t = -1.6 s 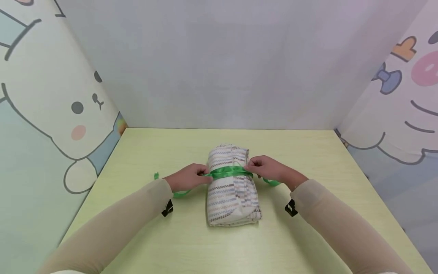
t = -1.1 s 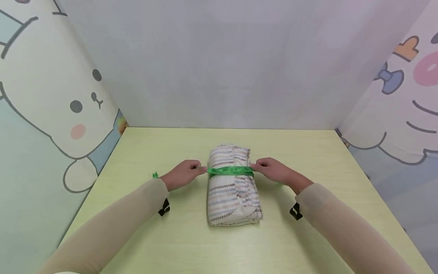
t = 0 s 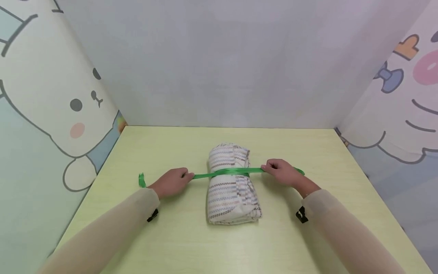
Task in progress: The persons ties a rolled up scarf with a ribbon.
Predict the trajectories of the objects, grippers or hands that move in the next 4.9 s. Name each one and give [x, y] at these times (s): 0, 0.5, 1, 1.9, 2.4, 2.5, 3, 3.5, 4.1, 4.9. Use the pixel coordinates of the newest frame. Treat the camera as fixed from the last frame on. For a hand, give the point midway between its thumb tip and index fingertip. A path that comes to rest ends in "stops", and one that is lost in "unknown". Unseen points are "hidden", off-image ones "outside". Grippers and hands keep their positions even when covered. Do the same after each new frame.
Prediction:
left hand: [189, 181] [181, 181] [154, 181] [141, 183] [145, 186] [146, 187] [146, 188] [161, 183] [190, 186] [203, 187]
right hand: [268, 172] [282, 173] [302, 172] [318, 176] [312, 177] [309, 177] [309, 176] [298, 175] [279, 174] [256, 181]

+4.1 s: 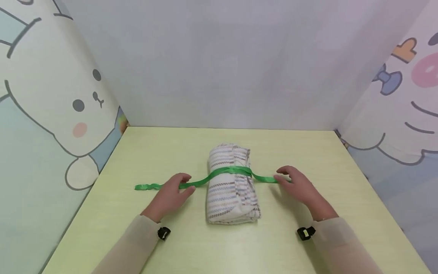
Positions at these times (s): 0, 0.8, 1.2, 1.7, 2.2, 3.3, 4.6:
left hand: [191, 184] [203, 186] [206, 184] [204, 179] [204, 173] stops
right hand: [277, 174] [255, 181] [250, 179] [252, 177] [256, 173] [261, 165] [258, 166]

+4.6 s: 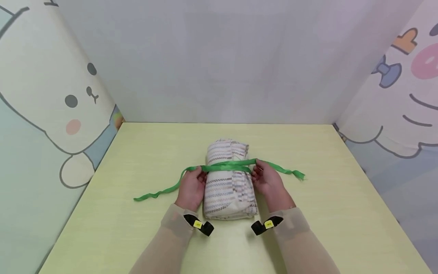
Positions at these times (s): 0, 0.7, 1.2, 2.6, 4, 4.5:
left hand: [199, 167] [192, 161] [188, 157] [198, 152] [227, 154] [225, 157]
right hand: [257, 161] [266, 155] [270, 154] [253, 154] [223, 150] [223, 150]

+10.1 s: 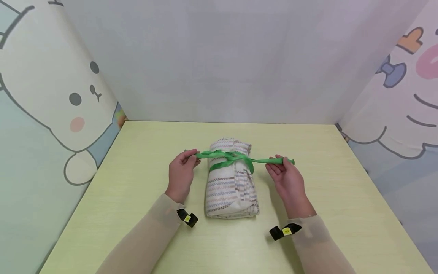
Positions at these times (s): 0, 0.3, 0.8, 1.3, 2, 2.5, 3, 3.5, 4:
left hand: [195, 153] [185, 153] [174, 158] [178, 167] [209, 163] [216, 172] [207, 168] [190, 164] [181, 165]
right hand: [283, 156] [289, 155] [301, 155] [293, 162] [255, 154] [245, 164] [256, 164] [271, 163] [275, 168]

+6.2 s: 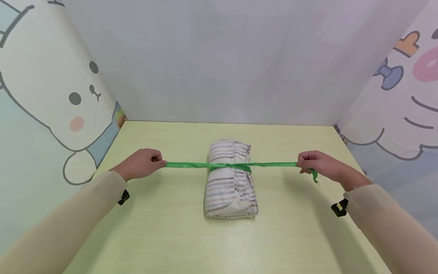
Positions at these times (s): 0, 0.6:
right hand: [304, 167] [312, 162]

